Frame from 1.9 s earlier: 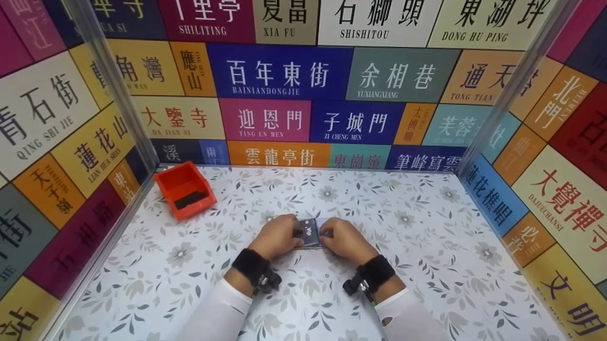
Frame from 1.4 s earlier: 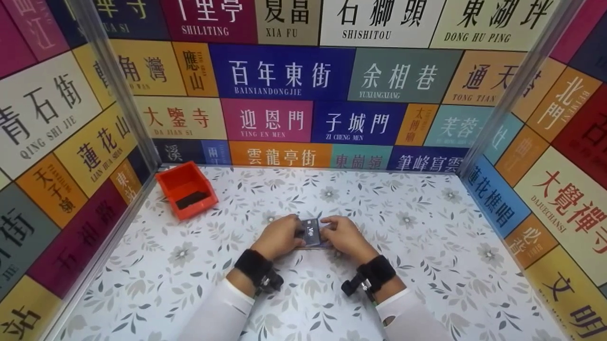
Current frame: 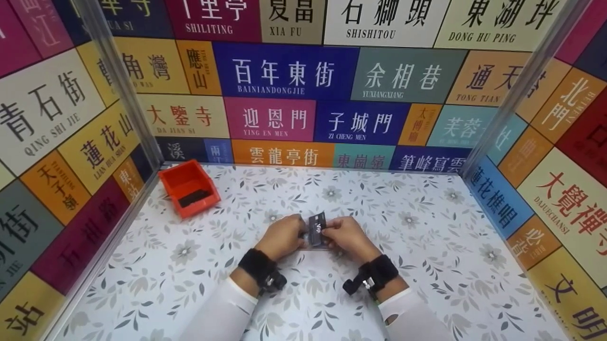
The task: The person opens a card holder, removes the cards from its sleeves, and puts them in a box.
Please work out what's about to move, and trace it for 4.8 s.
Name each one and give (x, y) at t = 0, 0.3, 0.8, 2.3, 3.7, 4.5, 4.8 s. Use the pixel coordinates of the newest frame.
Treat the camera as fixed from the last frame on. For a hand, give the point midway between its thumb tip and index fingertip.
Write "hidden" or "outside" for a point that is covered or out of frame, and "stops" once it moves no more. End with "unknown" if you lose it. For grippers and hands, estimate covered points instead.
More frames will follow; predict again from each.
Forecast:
black VIP card: (318, 228) (328, 216) (322, 212) (307, 208) (203, 189) hidden hidden
left hand: (311, 237) (311, 235) (317, 208) (308, 201) (199, 183) (205, 191) (210, 193)
right hand: (329, 226) (338, 217) (333, 214) (334, 229) (336, 233) stops

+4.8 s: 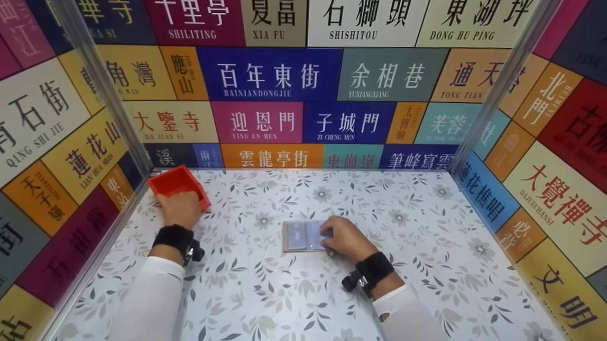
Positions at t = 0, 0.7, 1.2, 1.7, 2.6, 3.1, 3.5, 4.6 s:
left hand: (199, 198) (256, 201) (292, 218) (299, 239) stops

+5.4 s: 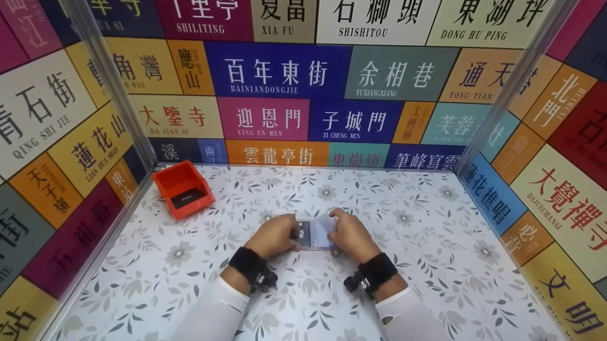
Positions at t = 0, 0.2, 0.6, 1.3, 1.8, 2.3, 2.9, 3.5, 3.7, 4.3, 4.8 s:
black VIP card: (303, 234) (303, 234) (303, 234) (301, 233) (306, 232) (306, 231) (312, 227) (322, 212) (319, 210) (313, 213) (313, 215)
left hand: (304, 238) (304, 239) (304, 239) (299, 233) (305, 236) (304, 235) (304, 237) (308, 227) (310, 209) (314, 204) (314, 206)
right hand: (337, 221) (337, 222) (334, 227) (323, 229) (321, 226) (320, 223) (322, 223) (332, 213) (330, 212) (325, 214) (323, 216)

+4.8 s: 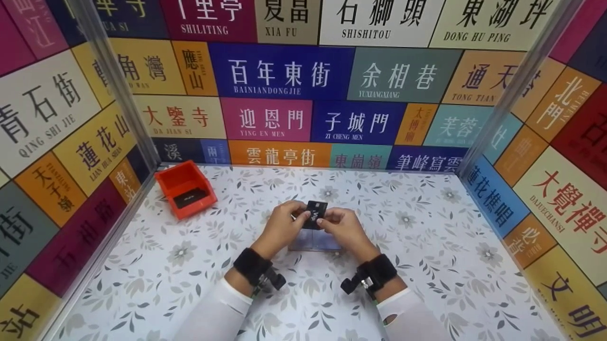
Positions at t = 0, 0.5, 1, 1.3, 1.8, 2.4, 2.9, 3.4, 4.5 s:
black VIP card: (315, 215) (304, 208) (256, 188) (220, 176) (201, 191) (205, 193) hidden hidden (190, 197)
left hand: (316, 207) (306, 201) (259, 182) (218, 175) (198, 184) (203, 193) (204, 194) (215, 187) (310, 223)
right hand: (325, 216) (332, 226) (334, 233) stops

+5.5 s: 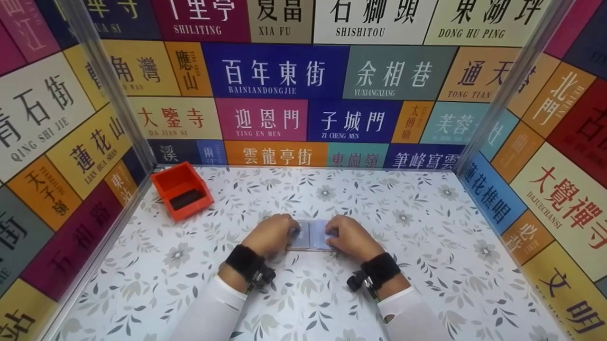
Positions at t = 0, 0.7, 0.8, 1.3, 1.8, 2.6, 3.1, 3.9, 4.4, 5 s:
right hand: (332, 233) (332, 233) (331, 233) (329, 230) (313, 234) (336, 220) (328, 229) (325, 231) (321, 223) (324, 221)

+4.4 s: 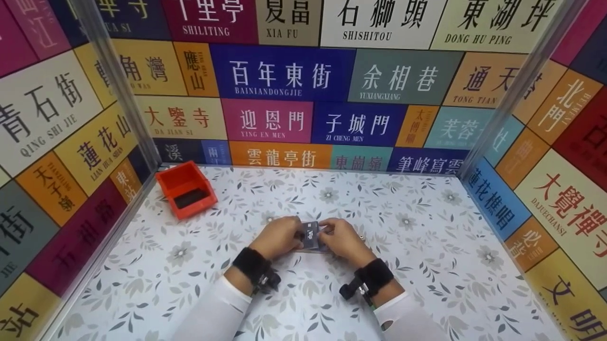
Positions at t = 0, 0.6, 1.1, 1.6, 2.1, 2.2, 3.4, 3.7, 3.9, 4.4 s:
black VIP card: (310, 235) (312, 232) (315, 231) (322, 219) (318, 218) (318, 218) (280, 195) (236, 187) (212, 181) (201, 194)
left hand: (308, 236) (307, 238) (307, 238) (310, 229) (317, 212) (317, 212) (281, 191) (241, 183) (213, 182) (196, 189)
right hand: (324, 225) (327, 223) (327, 227) (334, 219) (328, 219) (328, 219) (333, 232) stops

